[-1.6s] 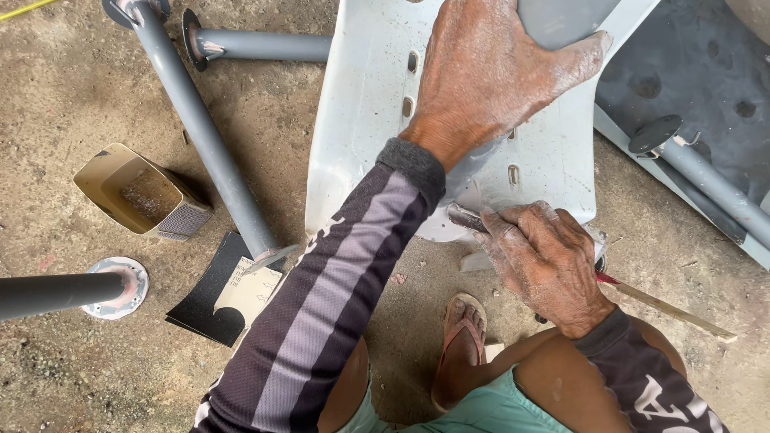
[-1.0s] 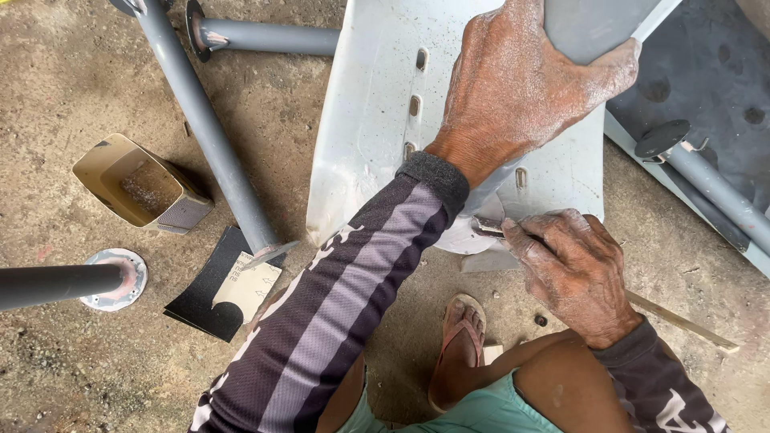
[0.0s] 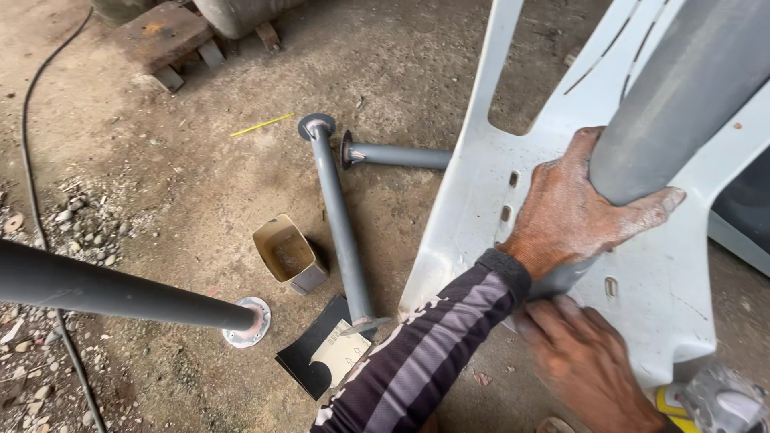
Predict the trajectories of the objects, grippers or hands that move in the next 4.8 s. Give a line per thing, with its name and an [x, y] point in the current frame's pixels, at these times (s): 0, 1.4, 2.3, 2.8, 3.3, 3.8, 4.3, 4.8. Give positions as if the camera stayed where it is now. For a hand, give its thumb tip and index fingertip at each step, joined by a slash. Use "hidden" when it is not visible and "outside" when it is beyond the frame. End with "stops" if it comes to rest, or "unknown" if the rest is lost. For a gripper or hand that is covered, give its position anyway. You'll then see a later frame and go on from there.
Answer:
gray metal pipe with round flange: [638, 162] [607, 162] [640, 154] [650, 176] [650, 179] [646, 180] [646, 170] [631, 169]
left hand: [678, 203]/[614, 145] [641, 197]/[602, 153] [680, 197]/[614, 138] [703, 208]/[639, 134] [701, 212]/[642, 144] [702, 213]/[650, 149] [687, 212]/[621, 143] [669, 207]/[612, 147]
right hand: [543, 347]/[520, 315] [561, 314]/[555, 290] [556, 337]/[536, 306] [627, 363]/[603, 343] [561, 347]/[546, 320] [561, 351]/[548, 325] [558, 354]/[543, 307] [578, 335]/[560, 312]

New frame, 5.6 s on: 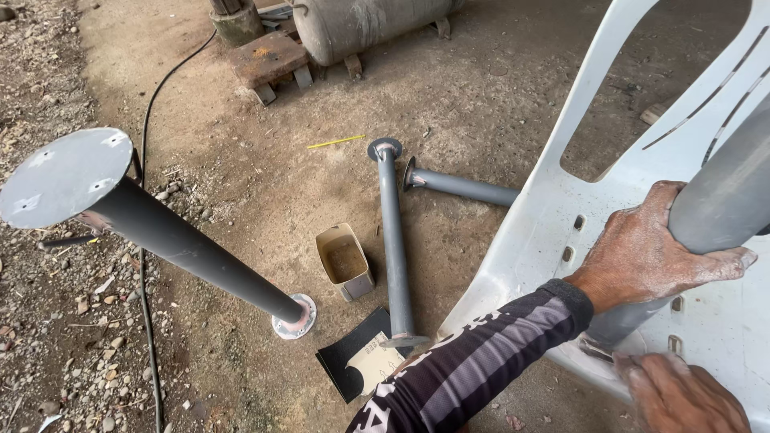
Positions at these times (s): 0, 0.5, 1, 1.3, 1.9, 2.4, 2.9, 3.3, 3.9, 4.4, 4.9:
gray metal pipe with round flange: [710, 216] [714, 216] [719, 221] [722, 244] [724, 243] [712, 246] [695, 244] [667, 234] [578, 265] [573, 262] [678, 230]
small folded piece of sandpaper: [602, 350] [593, 350] [643, 377] [680, 398] [583, 360] [576, 368] [559, 354] [539, 353] [572, 363] [561, 353] [551, 344]
left hand: [743, 267]/[686, 204] [745, 268]/[686, 204] [753, 268]/[692, 201] outside/[717, 201] [766, 272]/[708, 199] [768, 285]/[715, 213] [750, 279]/[702, 211] [713, 274]/[679, 196] [623, 245]/[603, 243] [623, 242]/[612, 228] [718, 273]/[671, 187]
right hand: [622, 380]/[609, 351] [622, 388]/[603, 352] [606, 383]/[581, 349] outside/[703, 415] [620, 400]/[606, 367] [631, 407]/[611, 377] [597, 402]/[586, 372] [582, 387]/[580, 369] [587, 381]/[582, 372] [557, 384]/[551, 351] [585, 389]/[574, 363]

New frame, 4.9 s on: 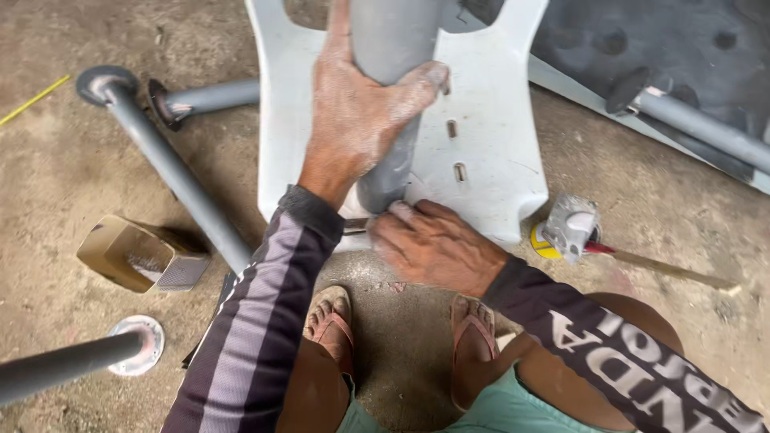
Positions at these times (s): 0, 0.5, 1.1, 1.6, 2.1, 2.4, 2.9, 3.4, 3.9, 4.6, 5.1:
gray metal pipe with round flange: [392, 51] [416, 48] [424, 48] [428, 48] [434, 48] [425, 50] [425, 45] [419, 55] [425, 36] [433, 25] [418, 7]
small folded piece of sandpaper: [360, 225] [391, 224] [461, 199] [408, 222] [392, 224] [392, 223] [416, 212] [416, 221] [417, 219] [419, 215] [403, 200]
left hand: [438, 84]/outside [463, 81]/[412, 9] [467, 80]/[415, 14] [470, 77]/[423, 20] [471, 73]/[425, 22] [471, 72]/[421, 11] [470, 66]/outside [467, 60]/outside [478, 66]/[423, 4] [480, 57]/[413, 2] [465, 49]/[399, 2]
right hand: [402, 246]/[385, 230] [433, 232]/[402, 212] [498, 217]/[473, 200] [421, 240]/[407, 218] [412, 239]/[396, 223] [420, 240]/[397, 219] [428, 233]/[427, 213] [450, 249]/[429, 220] [407, 240]/[390, 231] [446, 256]/[425, 209] [440, 219]/[414, 201]

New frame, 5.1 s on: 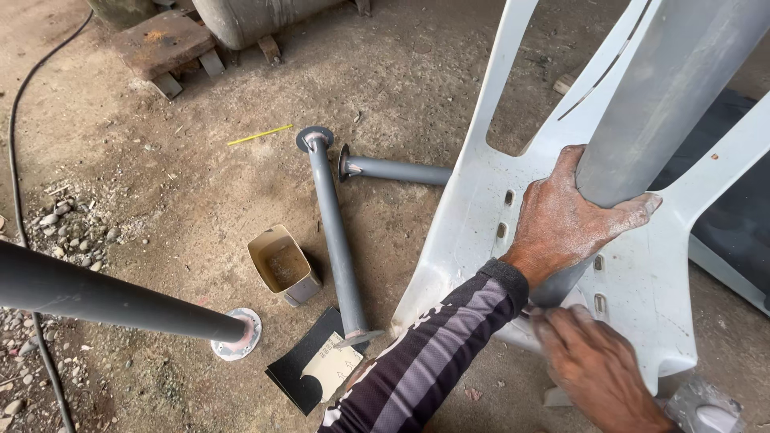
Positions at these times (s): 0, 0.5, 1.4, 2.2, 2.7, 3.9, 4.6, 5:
gray metal pipe with round flange: [617, 168] [611, 170] [563, 262] [612, 173] [612, 178] [627, 193] stops
small folded piece of sandpaper: [527, 312] hidden hidden [541, 321] [523, 320] [535, 336] [548, 337] [558, 336]
left hand: [661, 212]/[595, 158] [647, 216]/[588, 159] [612, 220]/[586, 180] [648, 218]/[593, 160] [645, 224]/[595, 164] [672, 229]/[625, 163] [684, 232]/[630, 168] [679, 227]/[628, 167]
right hand: [561, 346]/[539, 317] [527, 340]/[504, 311] [533, 311]/[525, 291] [566, 345]/[547, 320] [545, 358]/[531, 322] [577, 364]/[561, 339] [565, 358]/[551, 334] [569, 361]/[553, 327]

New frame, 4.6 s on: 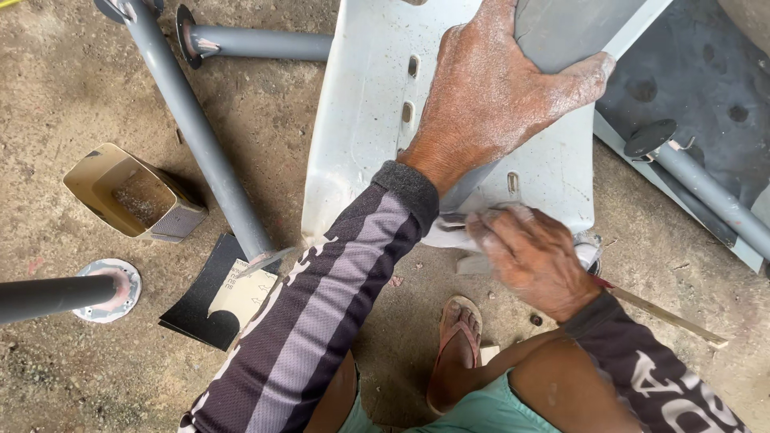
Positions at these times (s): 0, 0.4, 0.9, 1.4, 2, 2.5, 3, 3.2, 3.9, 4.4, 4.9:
gray metal pipe with round flange: [557, 38] [551, 37] [541, 40] [537, 42] [555, 46] [569, 41] [572, 38] [558, 30] [541, 13] [537, 11] [543, 14]
small folded piece of sandpaper: [457, 221] [467, 219] [440, 222] hidden hidden [455, 217] [465, 219] [460, 215] [443, 202] [433, 194] [440, 195]
left hand: [606, 83]/outside [602, 77]/outside [587, 74]/[540, 12] [593, 79]/[542, 10] [604, 76]/[555, 12] [605, 72]/[553, 11] [609, 66]/outside [597, 66]/outside [571, 75]/[515, 0] [571, 75]/[513, 8] [570, 74]/[514, 14]
right hand: [473, 239]/[460, 218] [478, 241]/[463, 212] [467, 238]/[459, 218] [439, 237]/[435, 225] [459, 243]/[443, 222] [466, 249]/[460, 224] [475, 247]/[470, 226] [449, 243]/[447, 235] [432, 212]/[418, 190] [467, 226]/[441, 194] [467, 223]/[443, 190]

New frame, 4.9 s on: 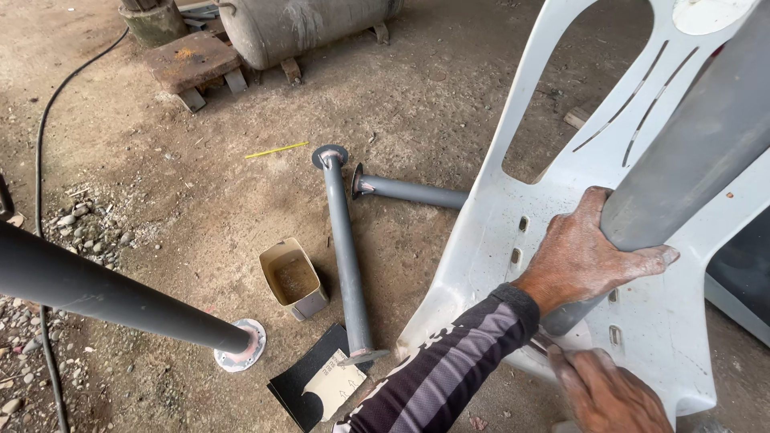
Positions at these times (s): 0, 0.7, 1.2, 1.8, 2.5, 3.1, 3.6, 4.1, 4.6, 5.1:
gray metal pipe with round flange: [642, 214] [645, 210] [644, 210] [638, 209] [640, 210] [644, 216] [645, 232] [639, 236] [633, 235] [630, 240]
small folded piece of sandpaper: [543, 344] [552, 340] hidden hidden [544, 339] hidden hidden [527, 348] [520, 342] [534, 354]
left hand: [669, 262]/[618, 209] [672, 260]/[619, 205] [669, 261]/[617, 206] [666, 263]/[618, 206] [663, 264]/[614, 204] [671, 267]/[618, 203] [680, 273]/[631, 194] [681, 274]/[637, 204] [683, 274]/[641, 202] [676, 279]/[635, 210]
right hand: [571, 380]/[546, 340] [573, 375]/[557, 335] [555, 371]/[543, 332] [543, 354]/[525, 333] [576, 377]/[550, 341] [552, 368]/[536, 339] [565, 377]/[545, 348] [578, 391]/[559, 355] [565, 384]/[548, 355] [584, 395]/[562, 361]

